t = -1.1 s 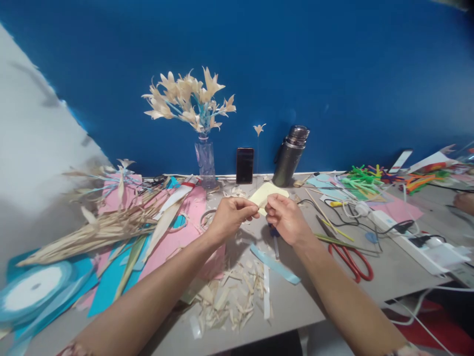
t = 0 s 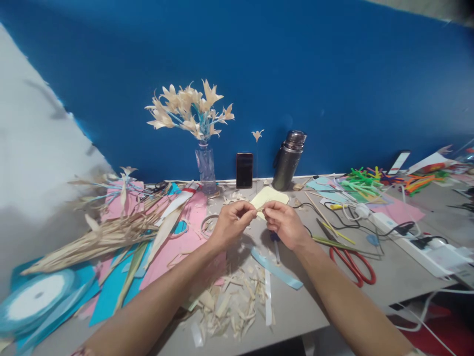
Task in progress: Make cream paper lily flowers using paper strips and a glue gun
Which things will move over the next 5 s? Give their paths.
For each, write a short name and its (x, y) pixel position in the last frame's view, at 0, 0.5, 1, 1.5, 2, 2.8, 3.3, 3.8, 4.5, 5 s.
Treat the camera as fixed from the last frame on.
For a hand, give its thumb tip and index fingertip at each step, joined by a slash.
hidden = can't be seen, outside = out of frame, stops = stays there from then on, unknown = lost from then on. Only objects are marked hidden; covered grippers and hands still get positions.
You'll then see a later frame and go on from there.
cream paper bud on thin stem: (260, 211) (259, 212) (261, 213) (262, 213) (260, 212) (260, 211) (259, 211) (260, 213) (260, 213) (239, 188)
left hand: (257, 212)/(256, 217) (260, 212)/(254, 217) (262, 216)/(260, 221) (264, 218)/(261, 217) (252, 210)/(252, 215) (257, 213)/(259, 216) (256, 214)/(257, 219) (259, 216)/(258, 218) (258, 217)/(256, 217) (235, 195)/(234, 199)
right hand: (263, 210)/(264, 211) (264, 210)/(264, 214) (262, 212)/(264, 217) (264, 210)/(267, 215) (266, 209)/(269, 214) (262, 211)/(264, 218) stops

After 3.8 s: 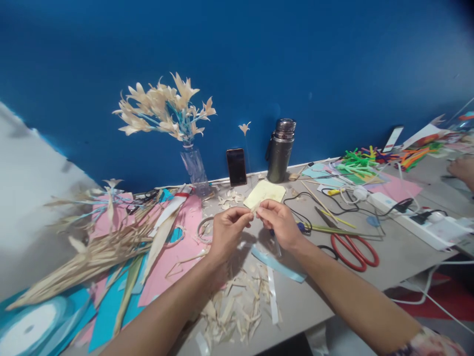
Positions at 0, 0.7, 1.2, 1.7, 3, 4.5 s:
cream paper bud on thin stem: (255, 212) (254, 211) (229, 189) (190, 220) (216, 242) (239, 231)
cream paper petal: hidden hidden hidden (231, 204) (222, 231) (234, 226)
left hand: (254, 215)/(253, 216) (253, 216)/(251, 215) (225, 196)/(225, 201) (191, 221)/(190, 230) (214, 229)/(208, 236) (230, 235)/(231, 236)
right hand: (256, 209)/(259, 218) (257, 210)/(260, 218) (254, 213)/(257, 219) (235, 207)/(235, 210) (226, 222)/(226, 228) (232, 239)/(237, 241)

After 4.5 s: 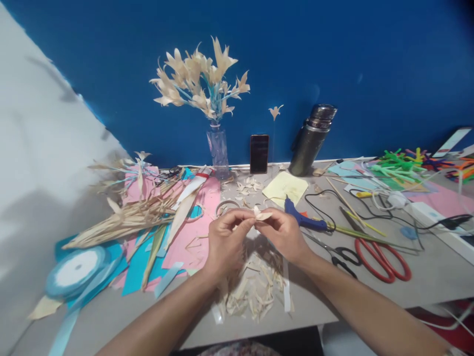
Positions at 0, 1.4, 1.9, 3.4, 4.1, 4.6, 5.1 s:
cream paper bud on thin stem: (262, 217) (266, 232) (266, 231) (265, 229) (266, 228) (268, 232) (270, 237)
cream paper petal: (257, 211) (260, 225) (260, 224) (260, 222) (262, 218) (263, 222) (266, 229)
left hand: (253, 219)/(254, 221) (255, 226)/(257, 231) (254, 227)/(259, 231) (256, 227)/(258, 232) (260, 229)/(255, 233) (261, 231)/(258, 235) (264, 235)/(260, 238)
right hand: (254, 223)/(258, 226) (267, 224)/(266, 226) (267, 217)/(266, 222) (265, 221)/(266, 224) (267, 222)/(261, 222) (267, 221)/(265, 224) (267, 233)/(267, 231)

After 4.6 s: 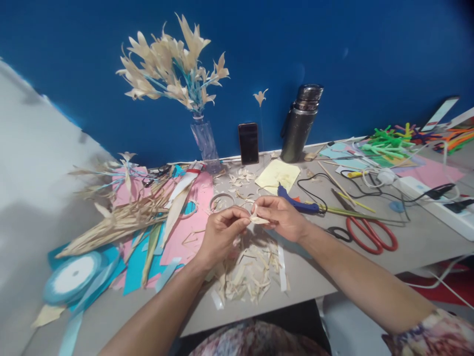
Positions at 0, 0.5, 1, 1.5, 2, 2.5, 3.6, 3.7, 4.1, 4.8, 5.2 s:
blue hot glue gun: (291, 201) (291, 201) (291, 201) (285, 201) (286, 198) (330, 169) (315, 167) (317, 168) (321, 163) (316, 162) (317, 167)
cream paper bud on thin stem: (258, 221) (260, 225) (254, 213) (258, 222) (269, 179) (271, 175) (280, 174) (281, 173) (283, 173) (289, 181) (293, 182)
cream paper petal: (253, 212) (256, 218) (244, 204) hidden hidden hidden (273, 165) (274, 163) (278, 163) (284, 170) (287, 170)
left hand: (252, 220)/(249, 224) (254, 223)/(251, 227) (250, 217)/(247, 220) (251, 218)/(251, 224) (260, 181)/(259, 183) (263, 175)/(262, 179) (275, 173)/(274, 178) (275, 172)/(274, 178) (279, 169)/(276, 174) (285, 177)/(283, 183) (293, 177)/(285, 183)
right hand: (256, 210)/(255, 213) (257, 222)/(258, 220) (248, 213)/(249, 208) (290, 209)/(286, 197) (294, 209)/(290, 201) (328, 176)/(315, 181) (313, 177)/(300, 186) (318, 177)/(301, 186) (318, 171)/(299, 172) (317, 167)/(296, 172) (315, 176)/(293, 182)

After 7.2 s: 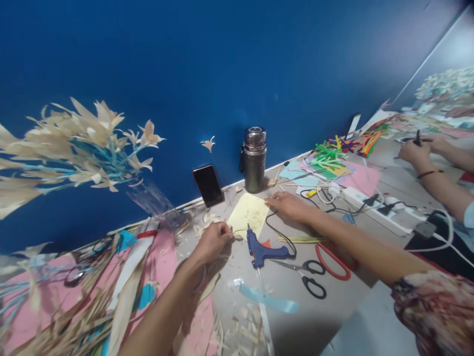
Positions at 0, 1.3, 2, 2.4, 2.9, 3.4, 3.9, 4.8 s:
blue hot glue gun: (258, 251) (258, 251) (258, 251) (258, 251) (259, 249) (263, 238) (286, 218) (274, 233)
cream paper bud on thin stem: (238, 234) (266, 336) (254, 330) (251, 307) (232, 262) (239, 233) (234, 231) (240, 236)
cream paper petal: hidden (247, 302) (245, 291) (243, 282) (227, 250) hidden hidden hidden
left hand: (233, 237)/(230, 239) (256, 332)/(255, 342) (248, 320)/(245, 327) (245, 303)/(241, 306) (228, 259)/(225, 264) (231, 236)/(229, 237) (228, 228)/(225, 234) (233, 236)/(232, 244)
right hand: (277, 204)/(270, 200) (404, 263)/(399, 261) (243, 272)/(251, 283) (241, 274)/(253, 279) (273, 264)/(273, 250) (272, 248)/(269, 243) (282, 233)/(273, 230) (272, 250)/(268, 249)

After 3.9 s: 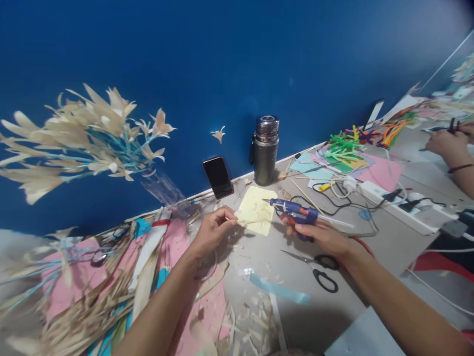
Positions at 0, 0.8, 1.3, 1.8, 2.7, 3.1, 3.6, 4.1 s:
blue hot glue gun: (298, 212) (287, 226) (285, 227) (286, 225) (265, 243) (271, 248) stops
cream paper bud on thin stem: (245, 222) (252, 228) (253, 229) (252, 229) (254, 275) (267, 298) (259, 308) (260, 316)
cream paper petal: hidden hidden hidden hidden (240, 256) (248, 283) (235, 283) (234, 286)
left hand: (239, 220)/(236, 226) (244, 228)/(243, 235) (245, 228)/(244, 235) (243, 228)/(242, 235) (245, 276)/(241, 280) (255, 307)/(253, 314) (239, 308)/(243, 315) (242, 312)/(245, 320)
right hand: (294, 226)/(285, 224) (284, 243)/(280, 241) (284, 243)/(283, 245) (284, 238)/(283, 240) (272, 249)/(265, 251) (258, 303)/(257, 285) (242, 314)/(246, 299) (236, 296)/(237, 290)

